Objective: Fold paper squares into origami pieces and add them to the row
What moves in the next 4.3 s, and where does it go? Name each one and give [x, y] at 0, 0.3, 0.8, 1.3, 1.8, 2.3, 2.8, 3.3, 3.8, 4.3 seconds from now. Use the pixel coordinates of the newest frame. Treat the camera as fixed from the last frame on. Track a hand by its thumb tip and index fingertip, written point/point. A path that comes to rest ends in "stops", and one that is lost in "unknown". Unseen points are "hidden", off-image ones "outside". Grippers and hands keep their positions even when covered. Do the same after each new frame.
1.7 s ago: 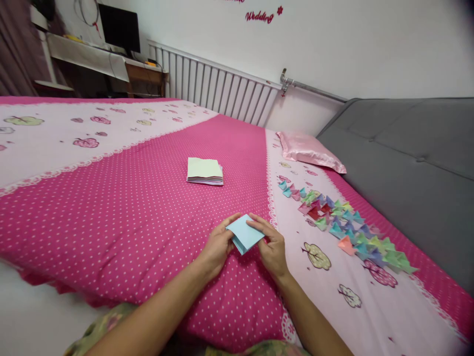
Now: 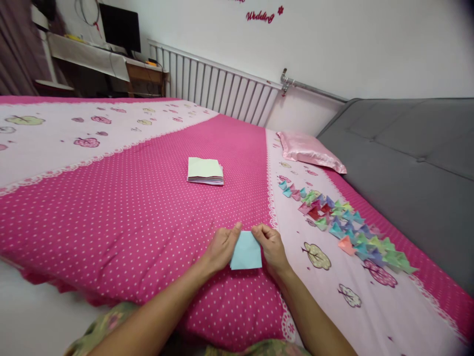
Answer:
light blue origami paper: [247, 250] [249, 238] [246, 226] [247, 230] [247, 232] [251, 230] [245, 224] [245, 225] [246, 227] [247, 230]
left hand: [243, 225]/[236, 251] [259, 243]/[256, 249] [244, 222]/[250, 235] [252, 238]/[249, 234] [244, 225]/[246, 224] [247, 226]/[250, 228] [231, 223]/[240, 217] [231, 228]/[242, 219] [238, 231]/[245, 220] [245, 226]/[246, 220]
right hand: [253, 228]/[257, 240] [262, 222]/[265, 237] [243, 236]/[242, 228] [251, 228]/[248, 233] [259, 223]/[257, 228] [265, 221]/[261, 229] [264, 228]/[254, 217] [261, 228]/[255, 217] [259, 224]/[254, 222] [254, 229]/[260, 230]

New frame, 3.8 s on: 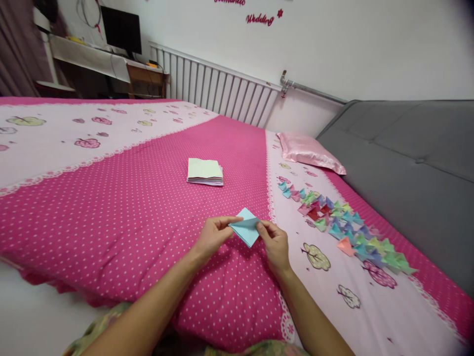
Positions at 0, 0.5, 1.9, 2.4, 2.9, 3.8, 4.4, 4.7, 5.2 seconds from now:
light blue origami paper: [246, 227] [247, 230] [240, 246] [239, 245] [236, 245] [243, 225] [245, 231] [243, 225] [242, 227]
left hand: [237, 231]/[245, 221] [244, 227]/[246, 220] [234, 222]/[231, 239] [234, 221]/[229, 239] [235, 219]/[233, 235] [244, 227]/[247, 231] [249, 242]/[250, 241] [244, 236]/[246, 234] [244, 238]/[245, 237]
right hand: [259, 225]/[254, 223] [253, 230]/[259, 230] [251, 230]/[250, 227] [247, 235]/[248, 222] [248, 237]/[242, 230] [251, 230]/[257, 214] [250, 233]/[252, 214] [251, 231]/[255, 216] [253, 231]/[254, 225]

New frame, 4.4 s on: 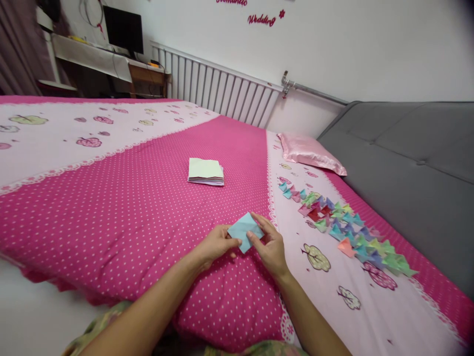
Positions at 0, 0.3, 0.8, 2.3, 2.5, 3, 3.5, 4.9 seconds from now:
light blue origami paper: [245, 230] [243, 225] [242, 227] [246, 226] [246, 224] [247, 225] [245, 228] [244, 219]
left hand: [249, 241]/[250, 241] [245, 236]/[247, 234] [245, 238]/[245, 236] [249, 239]/[251, 232] [247, 234]/[248, 229] [248, 235]/[249, 230] [247, 231]/[249, 236] [246, 233]/[245, 228]
right hand: [251, 233]/[252, 214] [251, 231]/[256, 216] [253, 231]/[255, 225] [241, 244]/[241, 224] [244, 238]/[251, 212] [249, 233]/[251, 229] [247, 234]/[249, 233] [255, 227]/[262, 211]

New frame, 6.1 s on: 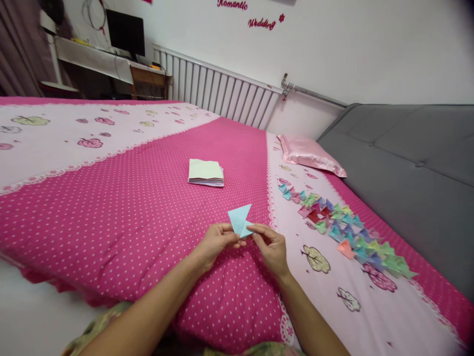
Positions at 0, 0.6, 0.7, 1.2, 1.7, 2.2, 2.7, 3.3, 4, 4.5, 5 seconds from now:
light blue origami paper: [241, 221] [241, 220] [239, 221] [241, 224] [241, 220] [239, 219] [245, 226] [246, 231] [249, 233] [251, 238] [254, 248]
left hand: [243, 237]/[247, 231] [247, 234]/[249, 229] [248, 236]/[248, 230] [249, 237]/[249, 236] [245, 230]/[246, 227] [242, 228]/[237, 218] [253, 237]/[250, 226] [252, 239]/[253, 236] [247, 235]/[248, 241] [250, 238]/[250, 248] [254, 245]/[249, 256]
right hand: [254, 233]/[248, 227] [253, 238]/[245, 230] [252, 240]/[243, 232] [251, 232]/[250, 230] [253, 230]/[250, 223] [255, 231]/[254, 219] [253, 231]/[251, 217] [253, 233]/[250, 222] [254, 229]/[249, 227] [255, 228]/[252, 226] [258, 227]/[260, 234]

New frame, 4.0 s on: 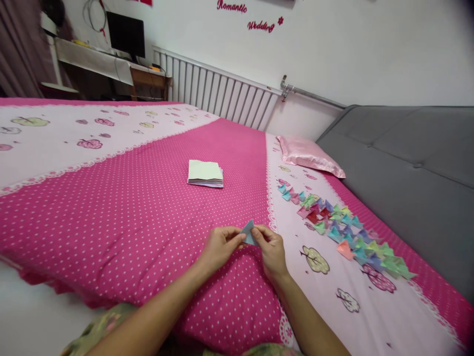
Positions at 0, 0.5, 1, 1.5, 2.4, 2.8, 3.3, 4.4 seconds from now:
light blue origami paper: [248, 233] [250, 238] [253, 249] [250, 241] [248, 238] [249, 241] [248, 244] [245, 232]
left hand: [246, 236]/[248, 242] [250, 239]/[249, 249] [253, 246]/[249, 257] [249, 233]/[247, 245] [244, 230]/[243, 241] [244, 231]/[244, 245] [244, 235]/[242, 249] [241, 224]/[241, 237]
right hand: [254, 230]/[248, 228] [255, 229]/[251, 227] [258, 228]/[259, 235] [261, 225]/[260, 231] [259, 226]/[257, 229] [251, 231]/[251, 233] [256, 226]/[258, 241] [255, 229]/[248, 226]

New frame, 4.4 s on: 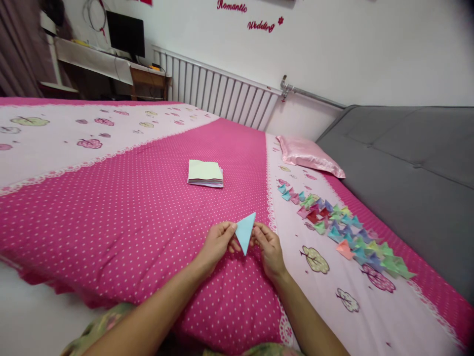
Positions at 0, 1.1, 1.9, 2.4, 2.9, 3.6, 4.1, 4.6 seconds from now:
light blue origami paper: [245, 231] [254, 243] [257, 236] [254, 238] [242, 231] [242, 232] [246, 239] [250, 239]
left hand: [241, 224]/[241, 237] [249, 232]/[248, 247] [245, 237]/[235, 230] [248, 247]/[250, 236] [240, 234]/[246, 230] [252, 237]/[253, 233] [254, 246]/[251, 250] [256, 249]/[248, 256]
right hand: [255, 229]/[248, 226] [247, 240]/[245, 227] [262, 230]/[259, 224] [256, 237]/[250, 226] [253, 238]/[242, 221] [250, 232]/[255, 214] [252, 231]/[249, 232] [255, 229]/[253, 229]

